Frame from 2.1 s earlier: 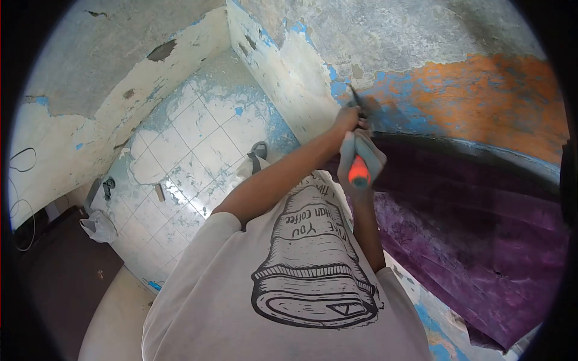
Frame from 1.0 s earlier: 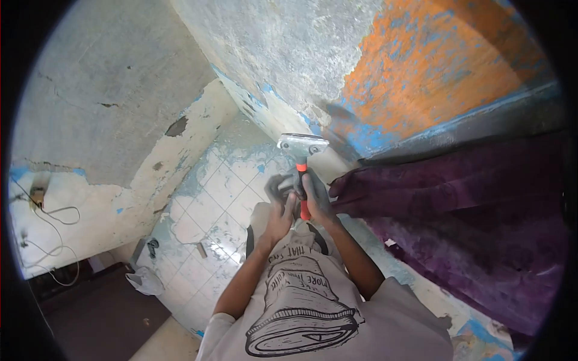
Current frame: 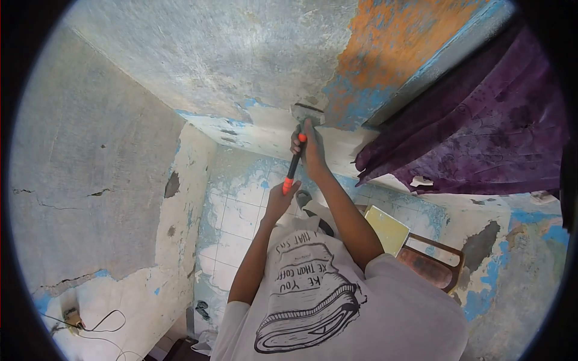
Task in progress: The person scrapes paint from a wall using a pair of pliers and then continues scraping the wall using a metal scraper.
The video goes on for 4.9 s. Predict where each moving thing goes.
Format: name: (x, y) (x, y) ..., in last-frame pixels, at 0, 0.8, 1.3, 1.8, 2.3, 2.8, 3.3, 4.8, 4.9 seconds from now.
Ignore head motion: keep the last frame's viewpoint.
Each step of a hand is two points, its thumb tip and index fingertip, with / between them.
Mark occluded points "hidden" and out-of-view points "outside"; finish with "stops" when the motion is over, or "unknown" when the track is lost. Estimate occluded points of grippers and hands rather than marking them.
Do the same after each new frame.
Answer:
metal scraper with orange and black handle: (300, 148) (302, 129) (304, 127) (324, 117) (326, 110) (325, 119) (324, 119) (322, 121) (322, 114)
left hand: (298, 183)/(292, 194) (304, 158)/(301, 171) (306, 155)/(303, 164) (323, 148)/(321, 154) (326, 146)/(323, 153) (326, 154)/(323, 162) stops
right hand: (309, 119)/(299, 134) (303, 97)/(307, 116) (305, 98)/(309, 119) (333, 97)/(331, 114) (333, 88)/(328, 110) (329, 91)/(326, 113) (329, 88)/(329, 112) (330, 88)/(329, 114) (332, 81)/(330, 109)

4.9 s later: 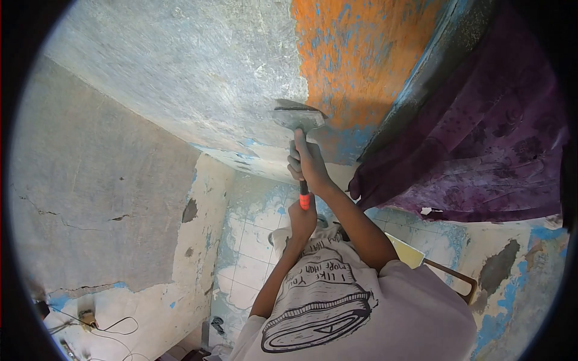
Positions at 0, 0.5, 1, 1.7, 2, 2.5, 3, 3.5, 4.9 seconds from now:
metal scraper with orange and black handle: (302, 160) (300, 160) (308, 166) (307, 169) (315, 180) (323, 166) (322, 164) (324, 170) (328, 172)
left hand: (313, 196)/(312, 206) (307, 194)/(307, 204) (312, 195)/(309, 205) (310, 205)/(300, 203) (307, 206)/(310, 219) (313, 196)/(313, 217) (311, 195)/(312, 217) (313, 199)/(315, 222) (317, 201)/(318, 225)
right hand: (300, 131)/(303, 159) (300, 132)/(301, 158) (307, 138)/(307, 161) (329, 150)/(304, 166) (317, 156)/(310, 169) (321, 131)/(319, 154) (319, 129)/(319, 152) (320, 132)/(319, 159) (325, 133)/(319, 146)

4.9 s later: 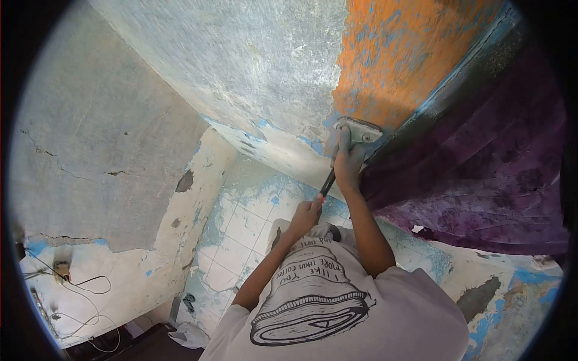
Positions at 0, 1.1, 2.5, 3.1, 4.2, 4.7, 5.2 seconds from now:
metal scraper with orange and black handle: (338, 165) (356, 183) (346, 176) (341, 169) (328, 177) (341, 175) (336, 174)
left hand: (320, 192)/(316, 216) (337, 215)/(337, 227) (334, 202)/(329, 213) (333, 198)/(330, 211) (312, 194)/(323, 211) (323, 199)/(324, 219) (322, 213)/(316, 208)
right hand: (344, 126)/(335, 137) (360, 168)/(348, 178) (355, 141)/(354, 163) (346, 137)/(345, 158) (340, 152)/(330, 169) (353, 143)/(344, 159) (350, 139)/(342, 161)

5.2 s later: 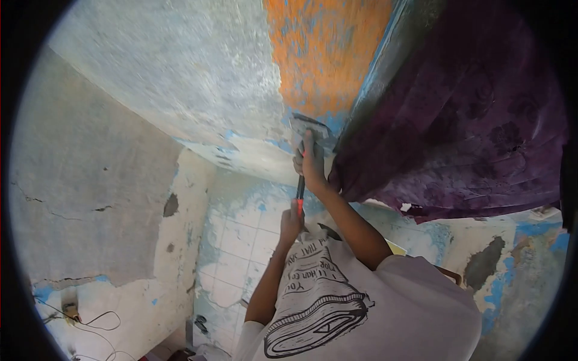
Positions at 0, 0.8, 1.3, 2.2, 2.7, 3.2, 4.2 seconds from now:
metal scraper with orange and black handle: (304, 169) (306, 156) (305, 165) (302, 170) (303, 167) (307, 158) (308, 168)
left hand: (301, 209)/(295, 206) (295, 190)/(304, 211) (294, 192)/(302, 213) (291, 197)/(298, 217) (292, 191)/(298, 213) (295, 189)/(303, 210) (298, 195)/(305, 216)

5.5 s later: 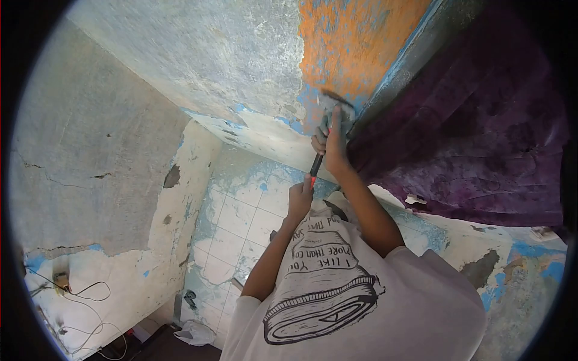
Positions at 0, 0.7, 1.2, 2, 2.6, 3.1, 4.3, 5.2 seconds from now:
metal scraper with orange and black handle: (323, 147) (323, 148) (328, 136) (323, 142) (325, 147) (322, 137) (320, 152) (322, 153)
left hand: (306, 173)/(311, 196) (307, 176)/(311, 198) (308, 169)/(314, 191) (307, 172)/(311, 192) (309, 173)/(313, 197) (305, 168)/(311, 193) (311, 182)/(309, 183) (307, 180)/(311, 198)
right hand: (337, 106)/(328, 132) (336, 112)/(327, 135) (342, 98)/(331, 124) (337, 105)/(329, 129) (339, 107)/(333, 131) (333, 102)/(328, 128) (331, 113)/(325, 134) (331, 117)/(326, 140)

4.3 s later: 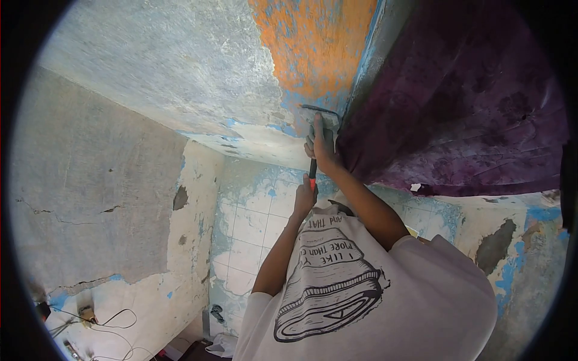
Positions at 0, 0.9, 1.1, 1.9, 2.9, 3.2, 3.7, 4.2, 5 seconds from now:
left hand: (313, 183)/(312, 184) (307, 182)/(314, 199) stops

